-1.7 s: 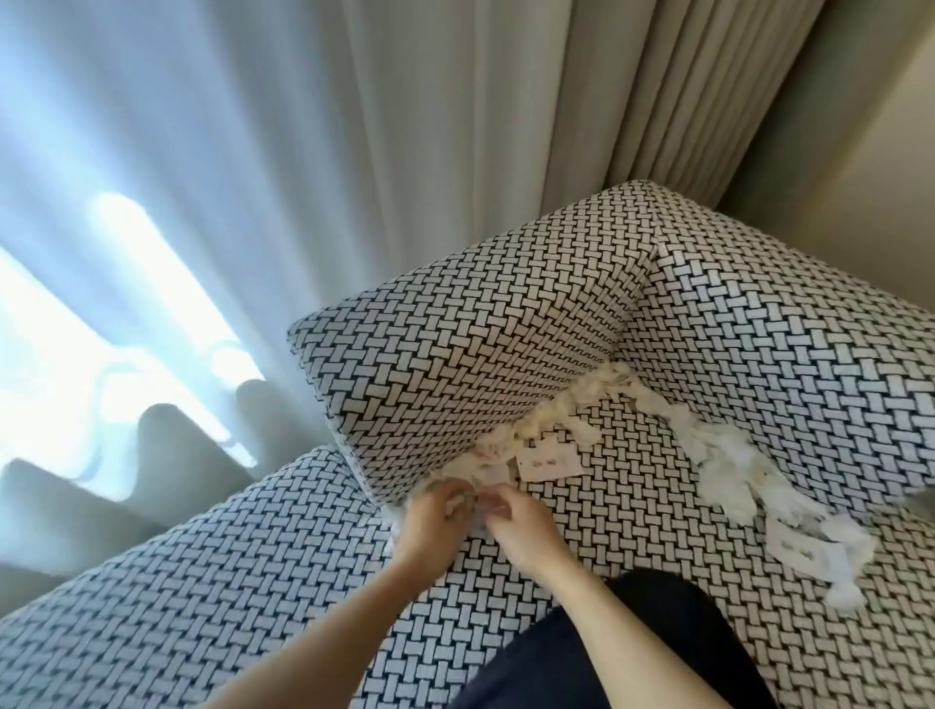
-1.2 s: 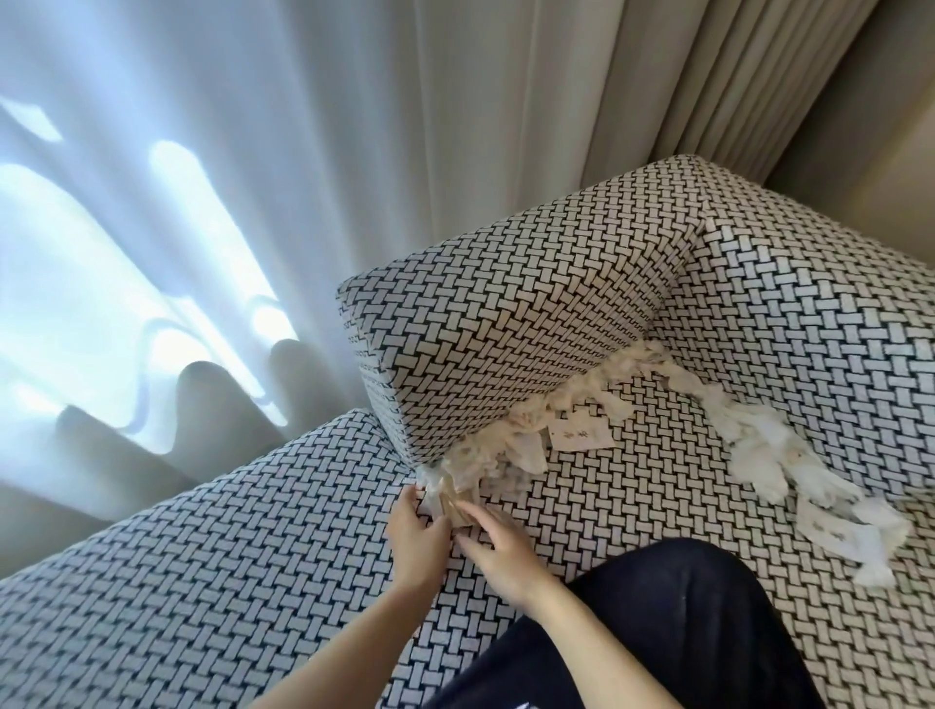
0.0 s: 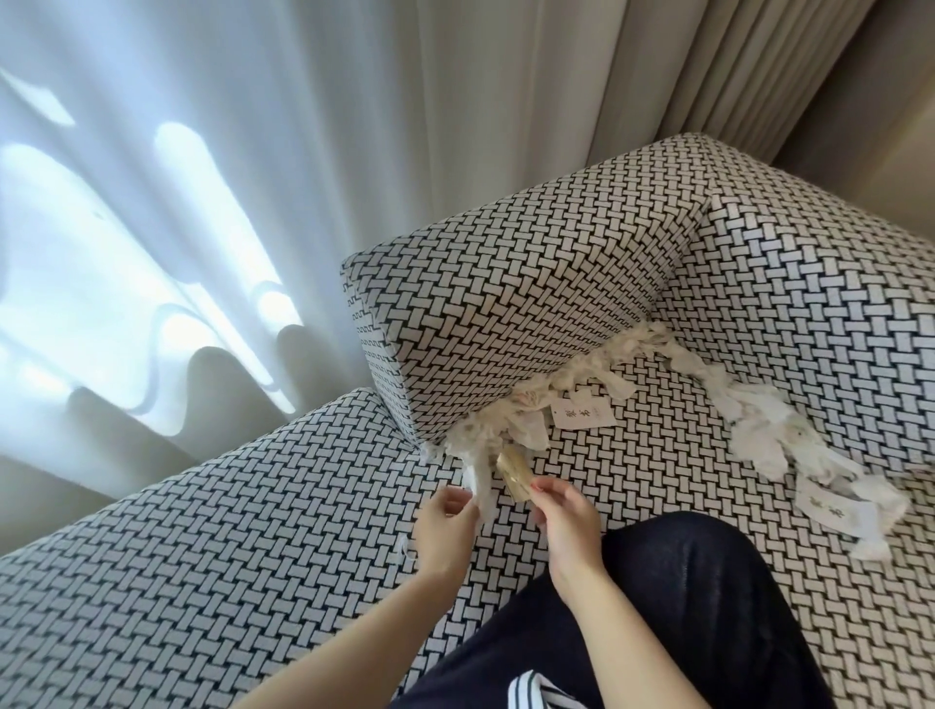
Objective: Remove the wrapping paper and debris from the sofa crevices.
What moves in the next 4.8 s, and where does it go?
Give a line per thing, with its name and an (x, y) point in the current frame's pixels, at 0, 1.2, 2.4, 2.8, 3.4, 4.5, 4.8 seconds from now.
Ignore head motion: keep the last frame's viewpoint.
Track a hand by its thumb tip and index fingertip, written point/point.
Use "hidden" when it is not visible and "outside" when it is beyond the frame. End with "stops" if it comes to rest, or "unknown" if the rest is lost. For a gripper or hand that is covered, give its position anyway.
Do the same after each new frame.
yellowish wrapper: (514, 472) (701, 448) outside outside hidden hidden hidden
white paper scrap: (479, 482) (637, 454) outside outside hidden hidden hidden
left hand: (474, 501)/(477, 501) (623, 448)/(625, 453) outside outside outside (443, 464)/(455, 468) (414, 456)/(414, 443)
right hand: (529, 489)/(529, 482) (726, 465)/(727, 446) outside outside outside (474, 456)/(469, 433) (448, 482)/(453, 441)

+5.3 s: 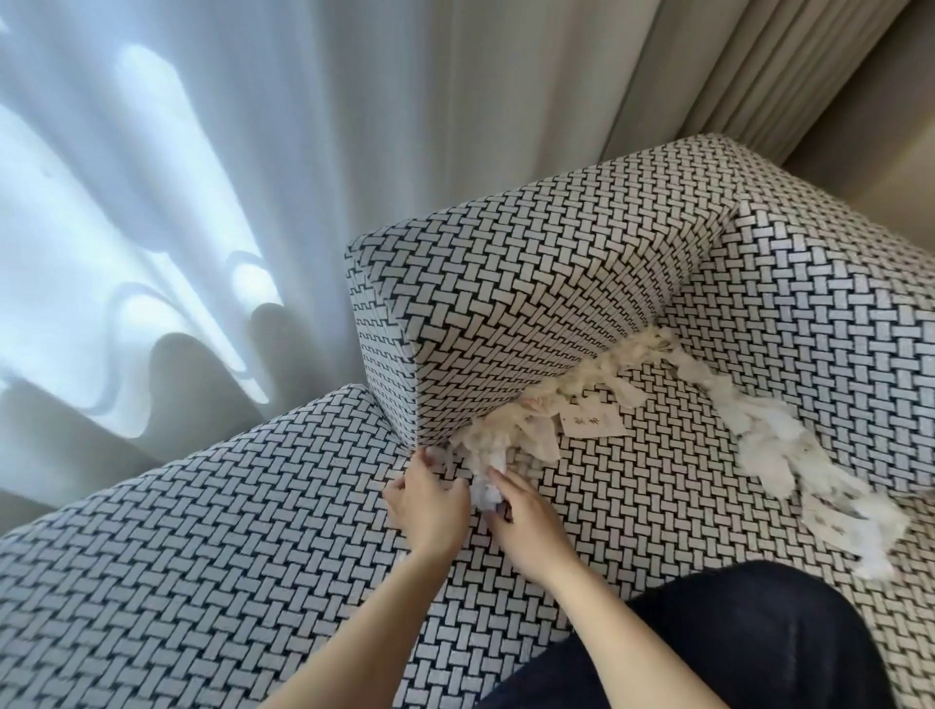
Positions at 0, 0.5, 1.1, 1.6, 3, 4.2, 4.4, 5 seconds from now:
small white tissue scrap: (440, 460) (475, 447) (507, 451) (466, 450) (657, 433) outside outside hidden
torn white tissue: (486, 490) (524, 483) (548, 481) (558, 472) (825, 477) outside outside hidden
left hand: (452, 479)/(438, 454) (498, 462)/(466, 438) (512, 460)/(514, 455) (470, 462)/(477, 448) (642, 444)/(647, 441) outside outside outside
right hand: (482, 505)/(483, 454) (535, 492)/(526, 461) (565, 498)/(561, 473) (586, 482)/(586, 481) (864, 479)/(850, 477) outside outside outside

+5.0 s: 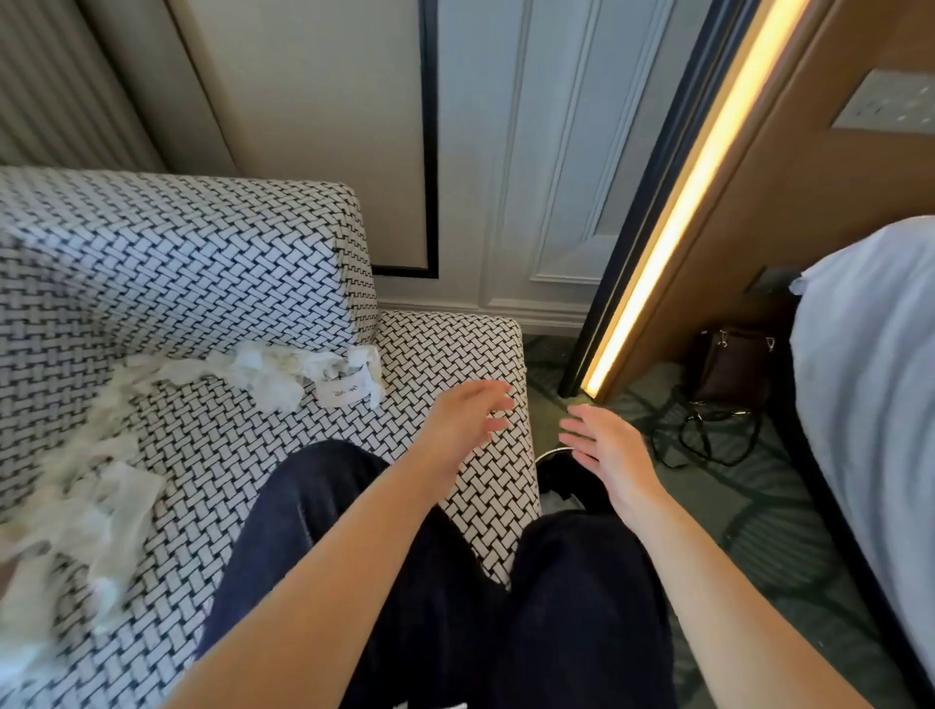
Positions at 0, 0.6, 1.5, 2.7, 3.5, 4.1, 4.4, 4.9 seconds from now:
crumpled white tissue: (120, 541) (120, 541) (116, 519) (157, 512) (135, 530) (193, 444) (299, 415) (274, 420)
white paper strip: hidden hidden hidden (22, 640) outside (195, 538) stops
left hand: (502, 386)/(513, 383) (21, 483)/(50, 469) outside outside outside outside/(23, 424) (178, 443)/(181, 454) (177, 533)/(174, 540)
right hand: (576, 407)/(563, 406) (117, 445)/(92, 452) (110, 596)/(112, 565) (137, 513)/(146, 483) (117, 540)/(115, 492) (192, 421)/(186, 405) (312, 392)/(308, 381) (285, 401)/(282, 385)

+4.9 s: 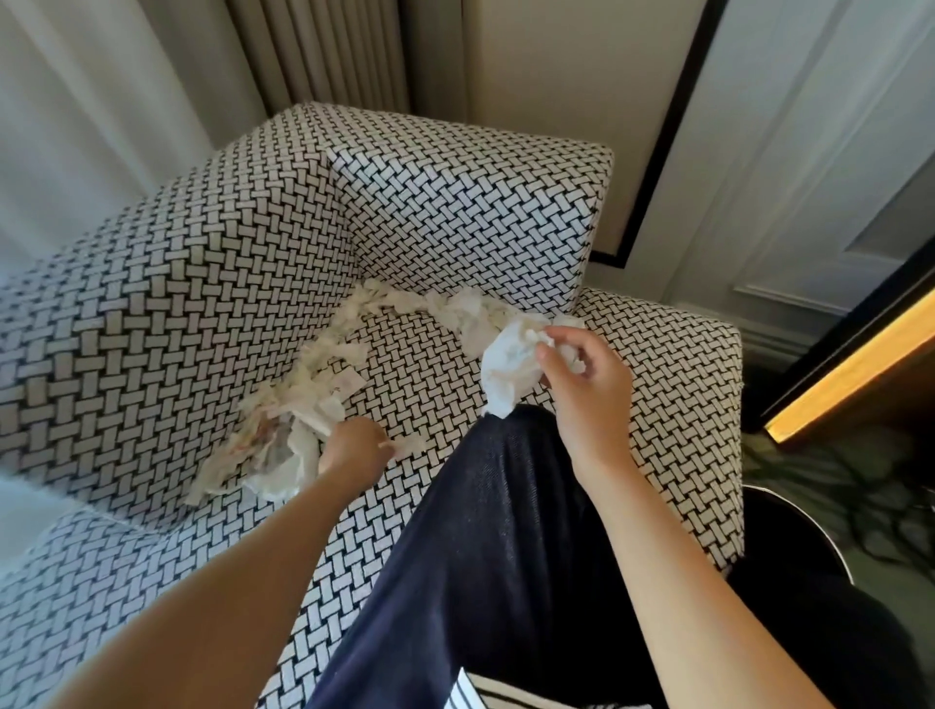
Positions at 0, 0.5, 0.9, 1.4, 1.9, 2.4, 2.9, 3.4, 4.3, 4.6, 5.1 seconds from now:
crumpled white tissue: (516, 363) (706, 440) (853, 525) hidden hidden hidden hidden hidden hidden hidden hidden
white paper strip: (403, 446) (579, 311) (768, 394) (839, 477) (860, 526) hidden hidden hidden hidden hidden hidden
white tissue wad: (289, 465) (289, 465) (289, 465) (289, 465) (289, 465) (289, 465) (289, 465) (289, 465) (317, 466) (329, 464) (334, 460)
left hand: (389, 439)/(384, 445) (572, 323)/(559, 306) (740, 401)/(729, 384) (832, 493)/(820, 477) (851, 514)/(842, 506) (815, 496)/(799, 499) (658, 303)/(678, 310) (302, 361)/(322, 367) (304, 480)/(305, 468) (254, 494)/(215, 481) (277, 477)/(203, 465)
right hand: (541, 346)/(541, 330) (739, 425)/(743, 414) (885, 540)/(903, 533) (917, 550)/(915, 533) (932, 559)/(915, 540) (891, 542)/(879, 527) (699, 359)/(690, 347) (363, 376)/(352, 375) (335, 501)/(304, 472) (341, 464)/(331, 458) (342, 460)/(336, 455)

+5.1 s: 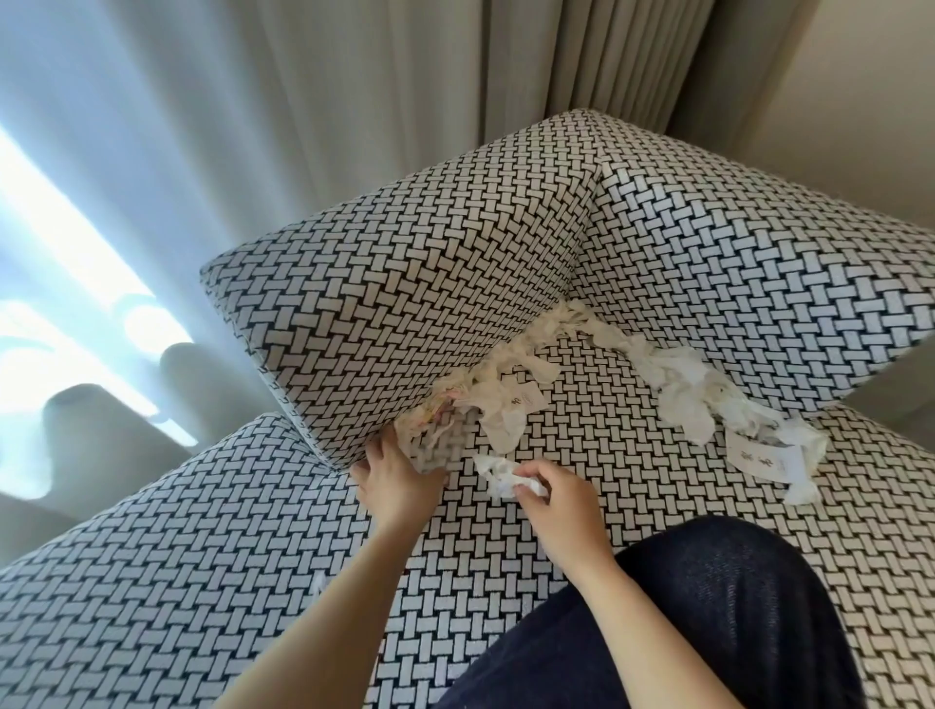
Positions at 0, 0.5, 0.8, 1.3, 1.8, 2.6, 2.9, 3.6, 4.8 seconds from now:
white tissue wad: (505, 477) (506, 476) (512, 471) (520, 467) (537, 457) (622, 419) (712, 390) outside hidden
translucent wrapper strip with tissue shreds: (434, 441) (433, 426) (432, 430) (448, 454) (484, 493) (503, 388) (545, 329) outside outside
printed paper label: (526, 398) (526, 398) (526, 398) hidden hidden hidden (550, 361) (555, 368) (555, 368)
left hand: (440, 464)/(383, 423) (413, 442)/(391, 431) (413, 450)/(407, 436) (431, 480)/(427, 470) (491, 511)/(483, 500) (490, 383)/(491, 404) (530, 321)/(540, 342) outside outside
right hand: (516, 481)/(510, 473) (517, 481)/(509, 471) (523, 478)/(516, 468) (532, 473)/(526, 460) (548, 461)/(547, 452) (636, 428)/(638, 412) (722, 405)/(719, 390) outside outside

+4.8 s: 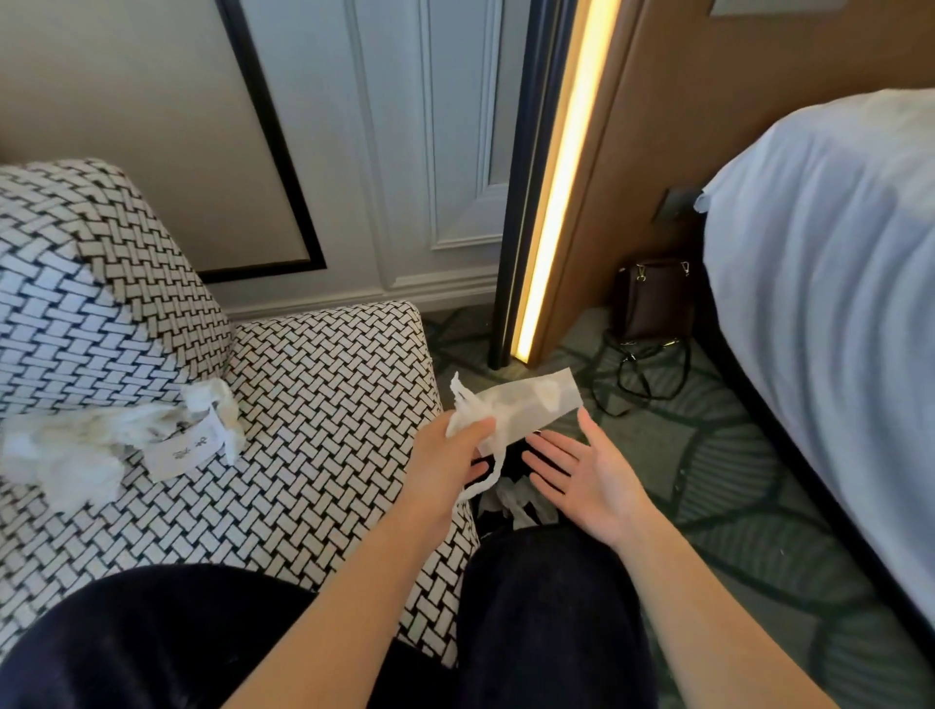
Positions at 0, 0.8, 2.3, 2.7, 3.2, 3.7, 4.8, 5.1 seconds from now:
translucent wrapper strip with tissue shreds: (508, 409) (580, 404) (487, 526) hidden hidden hidden hidden hidden
left hand: (491, 421)/(492, 410) (517, 420)/(517, 431) (335, 405)/(355, 404) outside outside outside outside outside
right hand: (572, 411)/(538, 433) (633, 395)/(631, 388) (468, 380)/(460, 371) (40, 441)/(37, 425) outside outside outside outside

